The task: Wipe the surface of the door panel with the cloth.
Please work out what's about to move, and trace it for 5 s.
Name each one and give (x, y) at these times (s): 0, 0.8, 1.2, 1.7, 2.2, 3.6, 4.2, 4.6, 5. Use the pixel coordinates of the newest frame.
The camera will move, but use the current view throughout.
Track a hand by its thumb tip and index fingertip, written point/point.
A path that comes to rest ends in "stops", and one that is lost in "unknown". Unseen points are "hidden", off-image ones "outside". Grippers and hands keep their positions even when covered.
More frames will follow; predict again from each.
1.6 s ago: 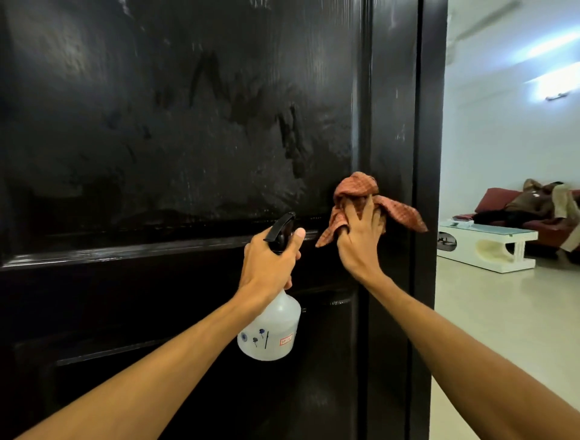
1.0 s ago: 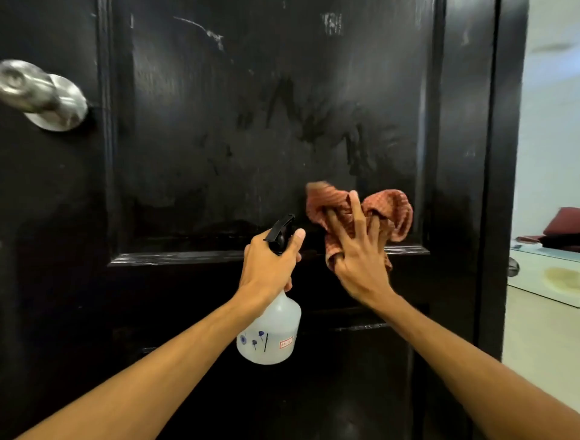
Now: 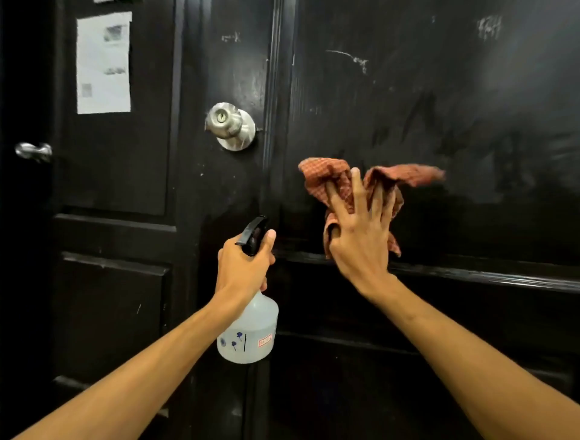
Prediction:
orange checkered cloth: (358, 189) (229, 173) (243, 186) (283, 220) (356, 252) (482, 263) (279, 243) (462, 266) outside
translucent spray bottle with black trigger: (248, 315) (160, 293) (168, 289) (209, 302) (275, 321) (359, 348) (206, 342) (318, 359) (438, 372)
left hand: (272, 230)/(272, 244) (182, 210)/(181, 220) (191, 209)/(190, 220) (235, 219)/(234, 233) (303, 236)/(301, 249) (394, 266)/(390, 281) (235, 261)/(235, 250) (344, 272)/(340, 277) (477, 285)/(472, 291)
right hand: (340, 224)/(334, 186) (227, 203)/(216, 180) (241, 224)/(229, 197) (281, 252)/(276, 229) (362, 267)/(349, 248) (464, 274)/(456, 255) (275, 259)/(264, 249) (454, 278)/(448, 255) (576, 289)/(564, 272)

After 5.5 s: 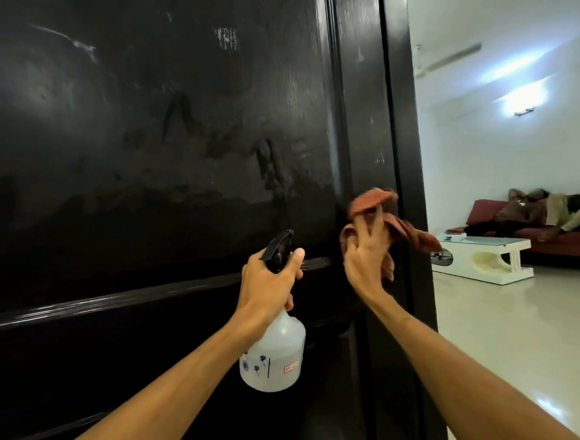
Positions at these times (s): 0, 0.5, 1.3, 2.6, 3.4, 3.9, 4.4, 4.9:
orange checkered cloth: (381, 222) (301, 206) (155, 234) (97, 232) (288, 211) (342, 170) (379, 193) (333, 171)
translucent spray bottle with black trigger: (274, 338) (200, 319) outside outside (188, 124) (292, 119) (336, 132) (306, 103)
left hand: (302, 248)/(302, 259) (228, 229)/(229, 244) (32, 201)/(27, 207) outside (207, 122)/(205, 129) (294, 117)/(294, 122) (333, 131)/(335, 132) (300, 102)/(301, 104)
right hand: (355, 234)/(356, 210) (278, 228)/(272, 203) (136, 277)/(105, 255) (114, 259)/(71, 250) (275, 240)/(265, 209) (336, 188)/(331, 167) (360, 215)/(380, 173) (332, 191)/(318, 161)

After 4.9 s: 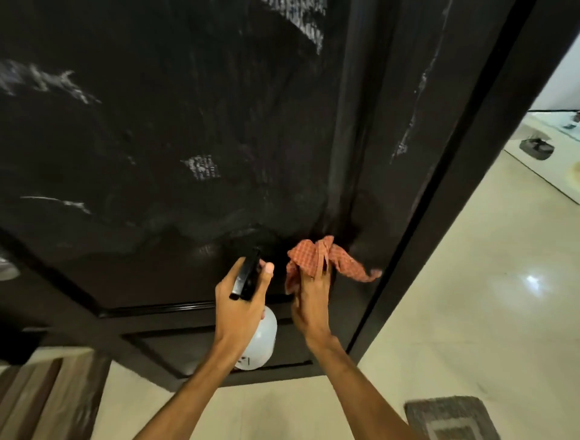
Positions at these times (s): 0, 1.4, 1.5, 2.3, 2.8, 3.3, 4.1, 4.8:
orange checkered cloth: (319, 258) (119, 235) (137, 272) (54, 280) outside outside outside (20, 253)
translucent spray bottle with black trigger: (254, 327) (65, 382) (42, 384) outside outside outside outside outside
left hand: (270, 267)/(270, 270) (74, 306)/(78, 316) (55, 310)/(56, 321) outside outside outside outside outside
right hand: (307, 284)/(307, 244) (106, 240)/(118, 238) (133, 285)/(119, 278) (51, 295)/(28, 278) outside outside outside (20, 269)/outside

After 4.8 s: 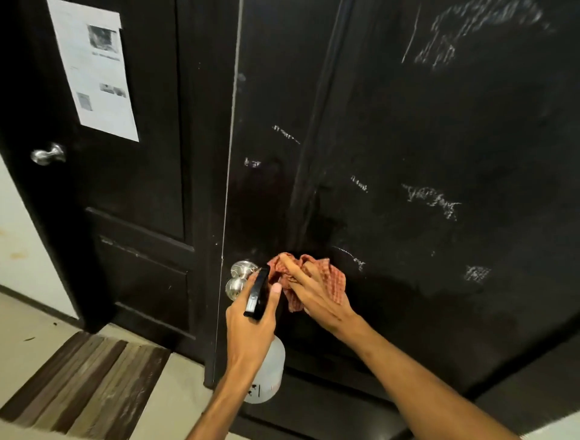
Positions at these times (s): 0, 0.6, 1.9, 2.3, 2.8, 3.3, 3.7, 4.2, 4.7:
orange checkered cloth: (308, 278) (364, 254) (319, 273) (394, 289) (532, 289) (417, 281) (398, 294) (543, 342) (553, 344)
translucent spray bottle with black trigger: (259, 356) (300, 369) (275, 359) (330, 367) (405, 388) (432, 373) (392, 362) (466, 401) (545, 423)
left hand: (277, 286)/(274, 285) (320, 298)/(315, 316) (291, 296)/(288, 296) (350, 307)/(346, 320) (430, 327)/(421, 339) (446, 313)/(447, 311) (414, 307)/(405, 298) (491, 346)/(482, 359) (574, 369)/(562, 375)
right hand: (299, 287)/(281, 267) (372, 274)/(358, 248) (313, 283)/(302, 268) (394, 303)/(392, 278) (522, 307)/(539, 282) (410, 308)/(415, 280) (399, 306)/(394, 285) (539, 355)/(567, 336) (549, 360)/(548, 336)

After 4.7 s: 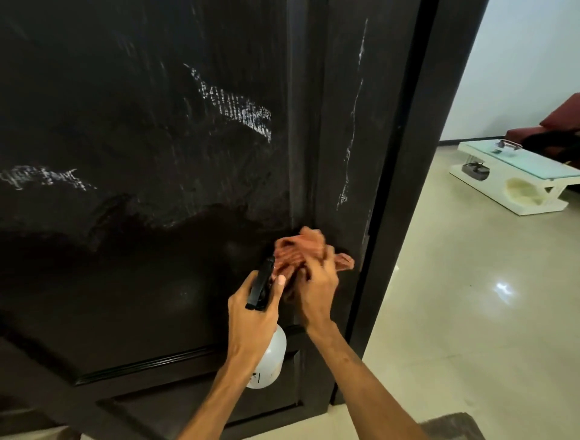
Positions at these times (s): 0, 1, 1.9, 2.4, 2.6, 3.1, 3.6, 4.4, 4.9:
orange checkered cloth: (304, 252) (349, 218) (372, 213) (358, 206) (330, 240) (297, 227) (246, 221) (156, 180) (125, 208)
translucent spray bottle with black trigger: (261, 343) (300, 322) (297, 325) (303, 328) (292, 323) (267, 315) (216, 330) (86, 337) (50, 339)
left hand: (282, 277)/(279, 287) (314, 260)/(312, 267) (313, 263)/(310, 272) (317, 261)/(314, 276) (308, 260)/(306, 271) (280, 246)/(279, 258) (224, 258)/(225, 264) (87, 256)/(97, 267) (51, 252)/(64, 262)
right hand: (304, 269)/(298, 247) (343, 232)/(345, 211) (361, 228)/(367, 208) (356, 218)/(357, 200) (317, 266)/(320, 241) (301, 228)/(304, 223) (258, 224)/(246, 210) (159, 190)/(154, 180) (129, 222)/(113, 208)

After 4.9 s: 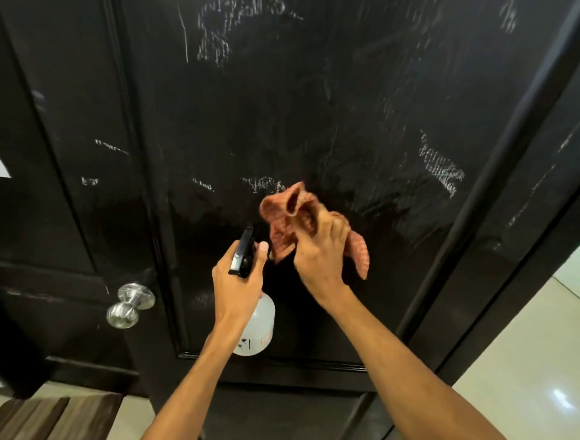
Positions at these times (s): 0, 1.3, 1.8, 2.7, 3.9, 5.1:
orange checkered cloth: (304, 220) (472, 271) (473, 255) (328, 171) (74, 125) (185, 56)
translucent spray bottle with black trigger: (248, 312) (459, 332) (449, 333) (241, 299) (34, 280) (57, 243)
left hand: (265, 243)/(263, 253) (476, 257)/(463, 267) (465, 257)/(453, 264) (259, 224)/(256, 239) (34, 188)/(46, 210) (54, 138)/(72, 157)
right hand: (304, 232)/(294, 218) (472, 278)/(459, 257) (479, 261)/(469, 246) (335, 180)/(330, 154) (74, 141)/(70, 115) (193, 103)/(187, 60)

